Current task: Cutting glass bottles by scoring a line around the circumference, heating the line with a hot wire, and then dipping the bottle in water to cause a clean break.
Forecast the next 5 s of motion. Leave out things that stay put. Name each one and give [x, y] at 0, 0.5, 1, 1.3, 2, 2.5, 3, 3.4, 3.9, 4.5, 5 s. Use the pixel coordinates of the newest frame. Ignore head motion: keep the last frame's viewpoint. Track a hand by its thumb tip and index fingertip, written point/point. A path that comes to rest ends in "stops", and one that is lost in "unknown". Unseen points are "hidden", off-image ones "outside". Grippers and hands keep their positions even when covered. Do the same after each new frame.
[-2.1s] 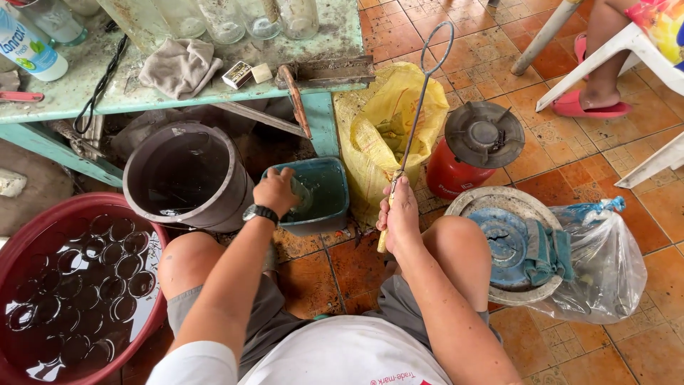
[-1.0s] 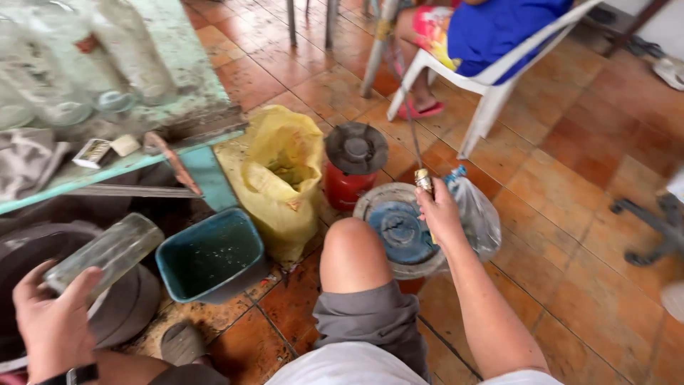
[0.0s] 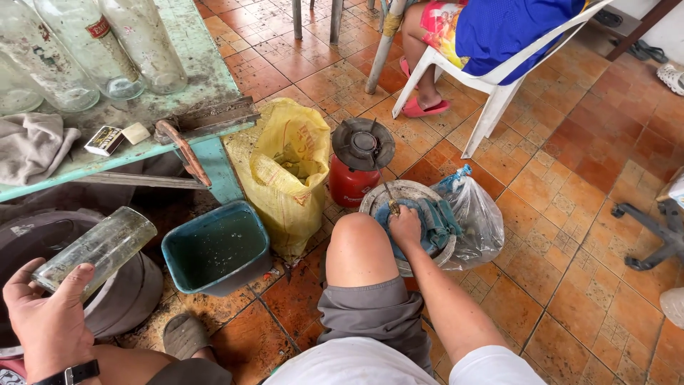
cut glass bottle bottom half: [98, 250] [99, 250] [100, 249] [100, 248] [102, 247] [103, 247] outside outside [12, 277] [5, 277] hidden
left hand: [87, 266]/[39, 259] [89, 263]/[41, 258] [90, 263]/[41, 258] [91, 262]/[42, 258] [93, 262]/[45, 257] [92, 261]/[42, 256] outside outside [23, 288]/outside outside outside
right hand: [394, 214]/[401, 206] [393, 219]/[399, 210] [389, 221]/[400, 209] [391, 218]/[400, 210] [391, 218]/[399, 210] [389, 217]/[398, 218] [350, 189]/[346, 172] [280, 270]/[275, 259] [287, 268]/[285, 256] [285, 268]/[282, 258] [257, 276]/[248, 266]

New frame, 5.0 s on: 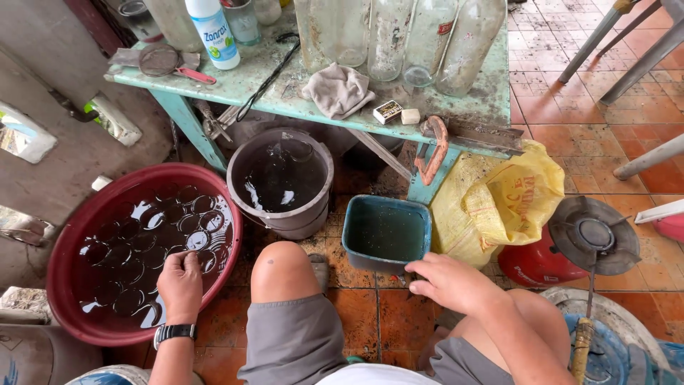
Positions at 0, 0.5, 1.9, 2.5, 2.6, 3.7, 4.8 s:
black twisted wire hook: [269, 78] [269, 78] [201, 150] [265, 162] [265, 160] [241, 175] [235, 180]
left hand: [191, 254]/[194, 255] [215, 211]/[217, 213] [179, 207]/[179, 208] [233, 196]/[242, 182] [235, 194]/[244, 180] [213, 200]/[221, 194] [206, 210]/[213, 201]
right hand: [412, 284]/[406, 268] [405, 287]/[408, 278] [403, 288]/[401, 275] stops

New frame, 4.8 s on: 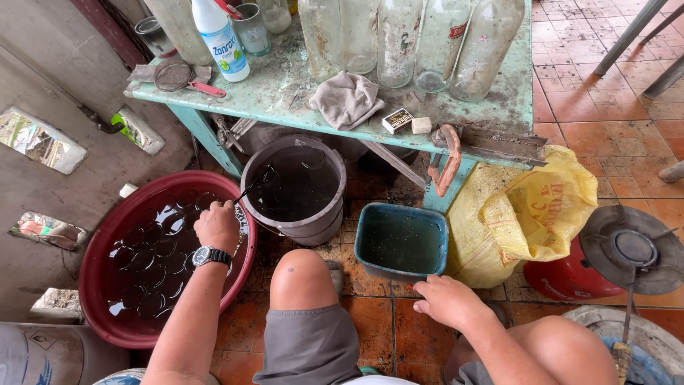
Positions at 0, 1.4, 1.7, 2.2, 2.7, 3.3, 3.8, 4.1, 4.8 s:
black twisted wire hook: [250, 189] [259, 186] [259, 186] [263, 184] [266, 183] [254, 196] [265, 187] [271, 185] [278, 180]
left hand: [222, 219]/[230, 210] [237, 203]/[245, 203] [244, 200]/[245, 211] [256, 203]/[260, 204] [259, 198]/[262, 197] [232, 221]/[238, 228] [258, 210]/[260, 214] [264, 206]/[266, 213] [269, 199]/[271, 203]
right hand: [417, 306]/[416, 290] [411, 305]/[415, 295] [411, 306]/[415, 297] [411, 307]/[416, 298] [411, 309]/[414, 297] [411, 310]/[415, 300] stops

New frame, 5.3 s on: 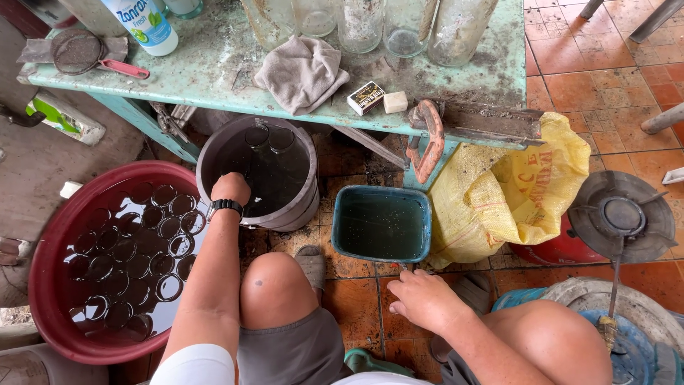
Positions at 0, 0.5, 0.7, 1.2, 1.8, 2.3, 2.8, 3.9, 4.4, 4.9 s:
black twisted wire hook: [249, 164] [246, 165] [238, 163] [232, 165] [217, 161] [151, 189] [185, 47] hidden [210, 66] [210, 66]
whole clear glass bottle: [270, 21] [270, 21] [270, 21] [270, 21] [270, 21] [270, 21] [270, 21] outside outside [582, 111]
left hand: [237, 189]/[242, 190] [231, 193]/[239, 192] [225, 192]/[231, 192] [219, 196]/[226, 193] [209, 198]/[214, 199] [145, 261]/[144, 246] [161, 118]/[164, 87] outside [463, 59]/outside [550, 142]/[600, 72]

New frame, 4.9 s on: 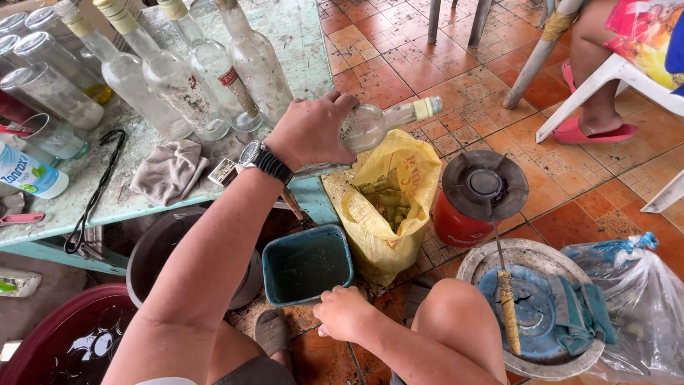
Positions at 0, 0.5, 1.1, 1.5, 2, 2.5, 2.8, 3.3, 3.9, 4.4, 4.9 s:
black twisted wire hook: [98, 190] [98, 190] [98, 190] [98, 190] [98, 190] [98, 190] [98, 190] [98, 190] [94, 178] [92, 182] [266, 239]
left hand: [351, 157]/[358, 101] [347, 165]/[352, 109] [256, 197]/[259, 197] [189, 211]/[210, 219] [144, 224]/[165, 226] [167, 223]/[177, 231] [182, 215]/[202, 231] [121, 222]/[114, 224] [104, 235]/[106, 230] [130, 248]/[140, 245] [57, 244]/[87, 247]
right hand: [318, 331]/[325, 316] [321, 332]/[327, 317] [334, 334]/[344, 328] [337, 311]/[351, 316] [331, 311]/[341, 312] [325, 319]/[332, 315] [327, 317]/[334, 313] [300, 311]/[303, 303] [192, 267]/[192, 258] [142, 220]/[141, 223] [296, 266]/[300, 263]

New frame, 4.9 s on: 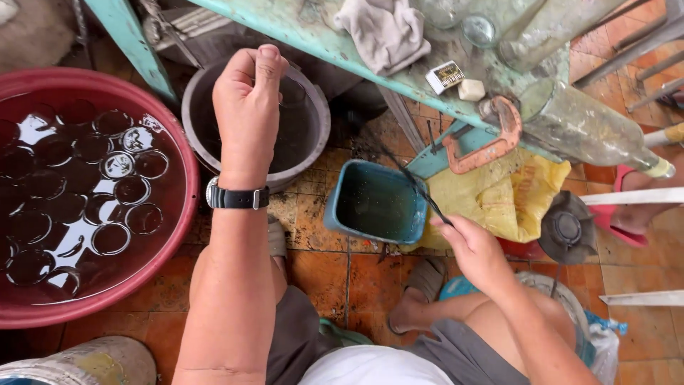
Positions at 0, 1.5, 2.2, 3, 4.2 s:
black twisted wire hook: [406, 174] [385, 208] [386, 211] [393, 218] [393, 230]
left hand: [271, 48]/[284, 74] [335, 53]/[334, 73] [336, 51]/[328, 69] [339, 60]/[336, 65] [344, 62]/[344, 66]
right hand: [445, 226]/[433, 220] [419, 224]/[401, 218] [416, 226]/[407, 222] [418, 224]/[410, 223] [424, 237]/[414, 241]

